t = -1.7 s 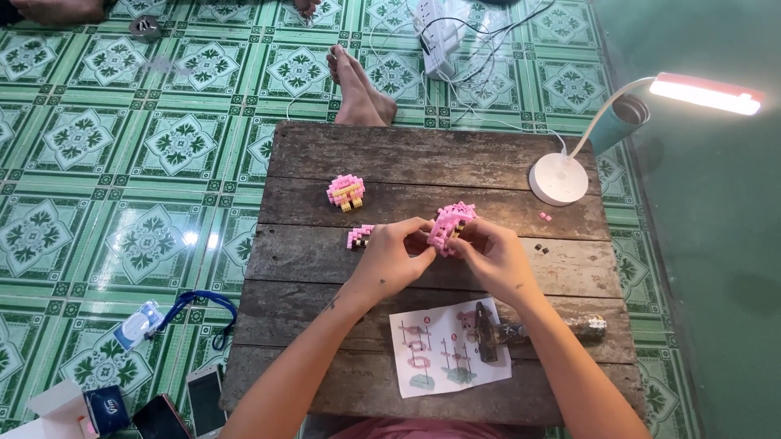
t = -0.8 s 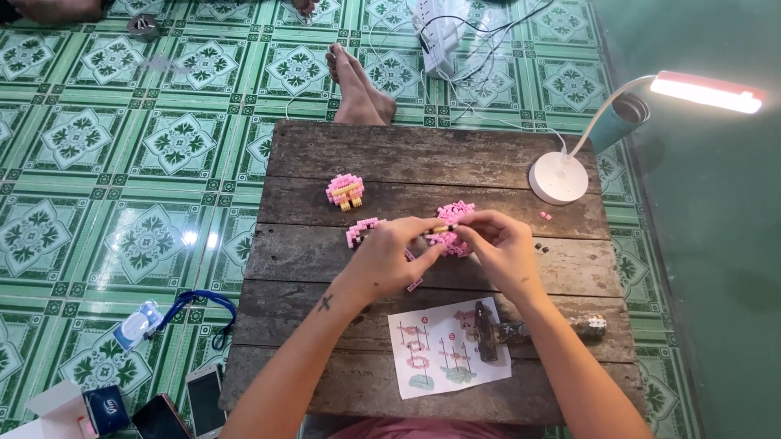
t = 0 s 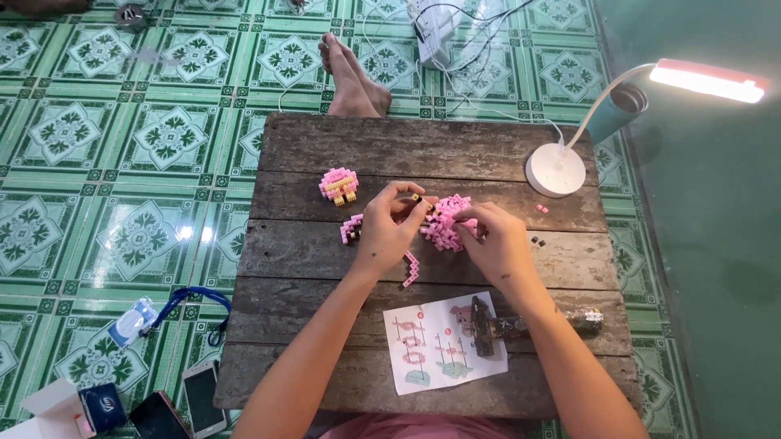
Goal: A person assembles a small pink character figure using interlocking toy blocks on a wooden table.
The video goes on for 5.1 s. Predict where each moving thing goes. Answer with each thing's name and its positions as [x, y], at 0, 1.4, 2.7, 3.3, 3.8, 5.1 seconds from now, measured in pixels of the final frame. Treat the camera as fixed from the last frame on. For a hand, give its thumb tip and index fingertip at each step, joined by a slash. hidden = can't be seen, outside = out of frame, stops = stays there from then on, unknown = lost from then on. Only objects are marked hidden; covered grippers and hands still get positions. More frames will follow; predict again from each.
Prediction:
yellow and black block strip: [420, 200] [372, 181] [380, 195] [423, 229] [426, 232] [434, 247]
left hand: [427, 206]/[427, 196] [372, 186]/[381, 163] [383, 204]/[392, 177] [426, 240]/[425, 224] [428, 238]/[425, 228] [430, 244]/[428, 249]
right hand: [458, 227]/[452, 217] [381, 309]/[376, 303] [336, 327]/[327, 318] [434, 244]/[436, 244] [440, 259]/[434, 274] [449, 254]/[448, 260]

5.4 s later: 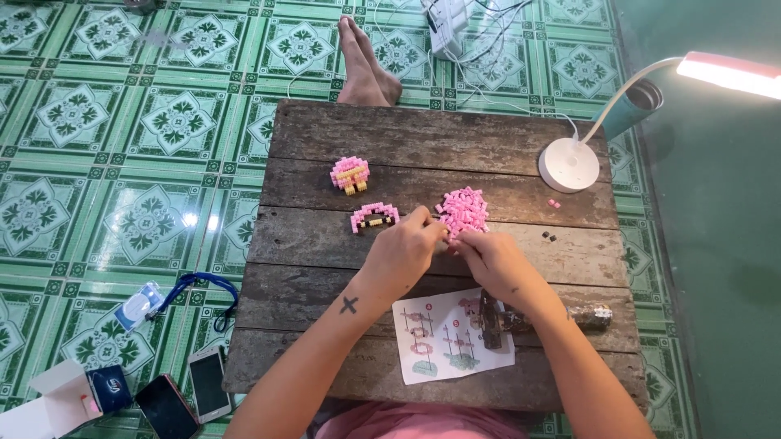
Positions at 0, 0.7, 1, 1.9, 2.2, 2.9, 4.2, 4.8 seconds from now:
yellow and black block strip: [445, 241] hidden hidden [457, 232] [453, 232] hidden hidden [411, 169]
left hand: [440, 235]/[439, 238] [447, 237]/[456, 231] [452, 241]/[459, 237] [455, 233]/[456, 223] [451, 234]/[455, 222] [436, 218]/[445, 213] [455, 237]/[461, 232] [395, 176]/[397, 173]
right hand: [459, 245]/[456, 254] [459, 249]/[451, 243] [455, 253]/[456, 254] [460, 240]/[457, 239] [459, 243]/[457, 242] [477, 245]/[476, 242] [462, 244]/[467, 246] [424, 175]/[418, 173]

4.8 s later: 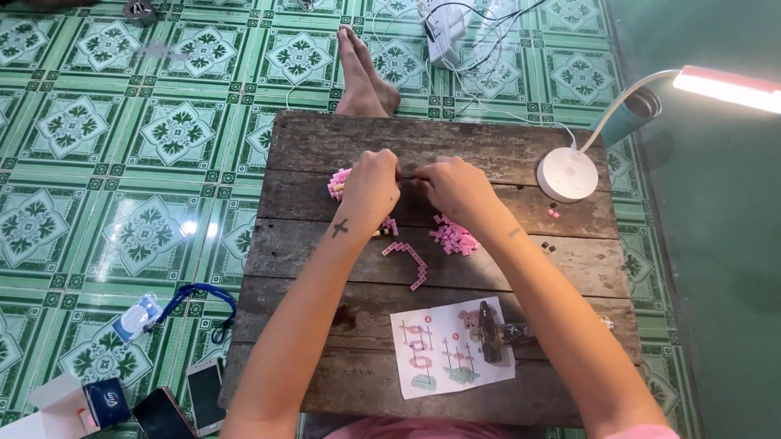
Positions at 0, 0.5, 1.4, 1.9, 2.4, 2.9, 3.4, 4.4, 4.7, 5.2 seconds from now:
pink zigzag block strip: [411, 254] [411, 254] [411, 254] [405, 265] [432, 227] [452, 256] [430, 250] [449, 243] stops
left hand: [392, 184]/[394, 181] [390, 175]/[396, 157] [375, 239]/[383, 227] [405, 261]/[403, 249] [420, 235]/[416, 231] [448, 240]/[457, 237] [440, 229]/[442, 227] [447, 239]/[452, 229] stops
right hand: [421, 183]/[415, 181] [479, 192]/[447, 173] [410, 174]/[411, 173] [430, 225]/[424, 215] [457, 246]/[451, 219] [453, 251]/[464, 242] [458, 227]/[460, 221] [456, 243]/[456, 233] [464, 235]/[462, 228] [457, 246]/[451, 241]

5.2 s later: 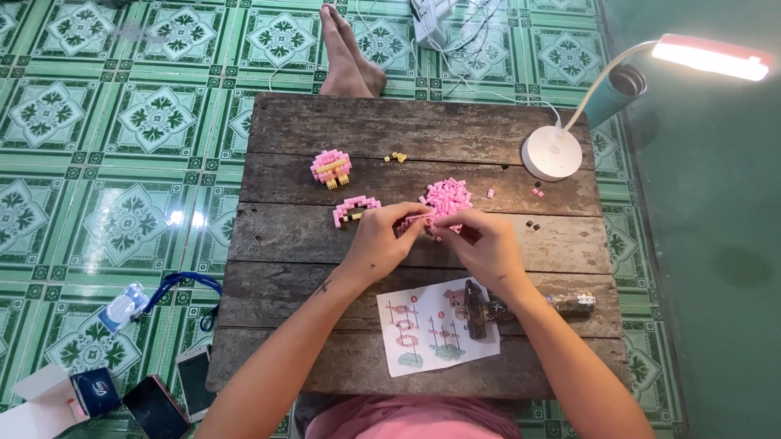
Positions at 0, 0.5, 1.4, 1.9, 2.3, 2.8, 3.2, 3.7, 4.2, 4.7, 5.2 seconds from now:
pink zigzag block strip: [419, 218] [425, 218] [428, 221] [423, 217] [427, 219] [435, 217] [422, 215] [428, 221] [432, 225] hidden hidden
left hand: [423, 219]/[431, 209] [425, 227]/[433, 213] [428, 225]/[437, 216] [426, 219]/[430, 208] [422, 217]/[428, 206] [430, 222]/[435, 209] [421, 217]/[426, 206] [421, 220]/[427, 203] [427, 219]/[434, 207] [394, 197]/[402, 190] [404, 248]/[402, 244]
right hand: [438, 228]/[432, 223] [440, 219]/[435, 213] [437, 226]/[435, 219] [443, 218]/[436, 200] [438, 226]/[432, 217] [442, 219]/[437, 210] [450, 218]/[444, 201] [434, 224]/[432, 219] [443, 234]/[440, 230] [479, 261]/[477, 253] [502, 205]/[498, 184]

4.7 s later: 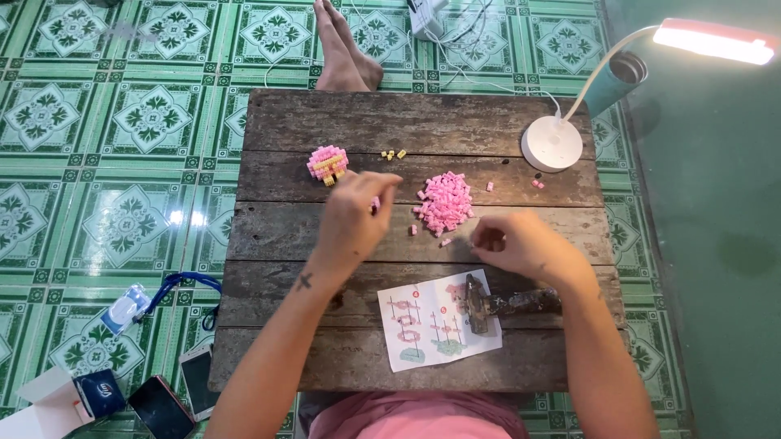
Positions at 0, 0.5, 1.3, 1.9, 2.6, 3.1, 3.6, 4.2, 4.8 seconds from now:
pink block arch with face details: [375, 204] [375, 204] [375, 204] [412, 227] [416, 227] [433, 203] [429, 211] [419, 203] [384, 241]
single pink block: [489, 185] [489, 185] [469, 191] hidden hidden hidden hidden hidden hidden
left hand: [394, 191]/[402, 184] [405, 242]/[403, 239] [391, 215]/[384, 208] [411, 235]/[418, 221] [415, 244]/[421, 225] [433, 235]/[427, 214] [433, 238]/[420, 222] [427, 231]/[413, 210] [378, 221]/[370, 209]
right hand: [481, 255]/[478, 247] [504, 198]/[500, 176] [477, 211]/[467, 192] [439, 238]/[427, 216] [442, 231]/[430, 227] [441, 228]/[443, 209] [434, 239]/[433, 203] [450, 223]/[448, 191] [452, 218]/[450, 200]

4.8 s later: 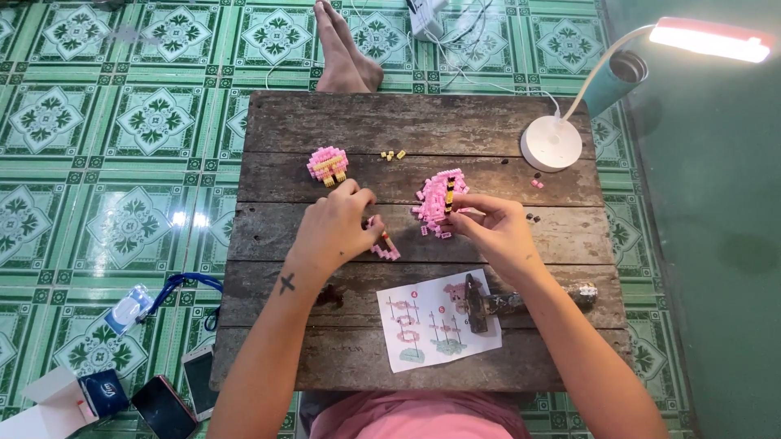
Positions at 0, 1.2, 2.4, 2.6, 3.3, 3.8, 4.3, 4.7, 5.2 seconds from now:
yellow and black block strip: [449, 195] [427, 208] [443, 227] [445, 227] [450, 225] [491, 185] [441, 208] [436, 221] [438, 216]
pink zigzag block strip: [434, 205] [414, 209] [432, 214] [433, 215] [438, 216] [424, 203] [379, 206] [341, 208] [341, 208]
left hand: [378, 221]/[371, 209] [431, 227]/[431, 200] [426, 215]/[443, 204] [430, 216]/[443, 202] [436, 217]/[442, 214] [433, 209]/[433, 195] [392, 192]/[396, 186] [427, 224]/[436, 219] [417, 205]/[422, 194]
right hand: [452, 217]/[449, 199] [442, 222]/[439, 205] [436, 221]/[434, 212] [436, 221]/[433, 218] [447, 218]/[447, 215] [488, 188]/[484, 178] [456, 208]/[462, 199] [440, 228]/[440, 215] [440, 221]/[434, 211]

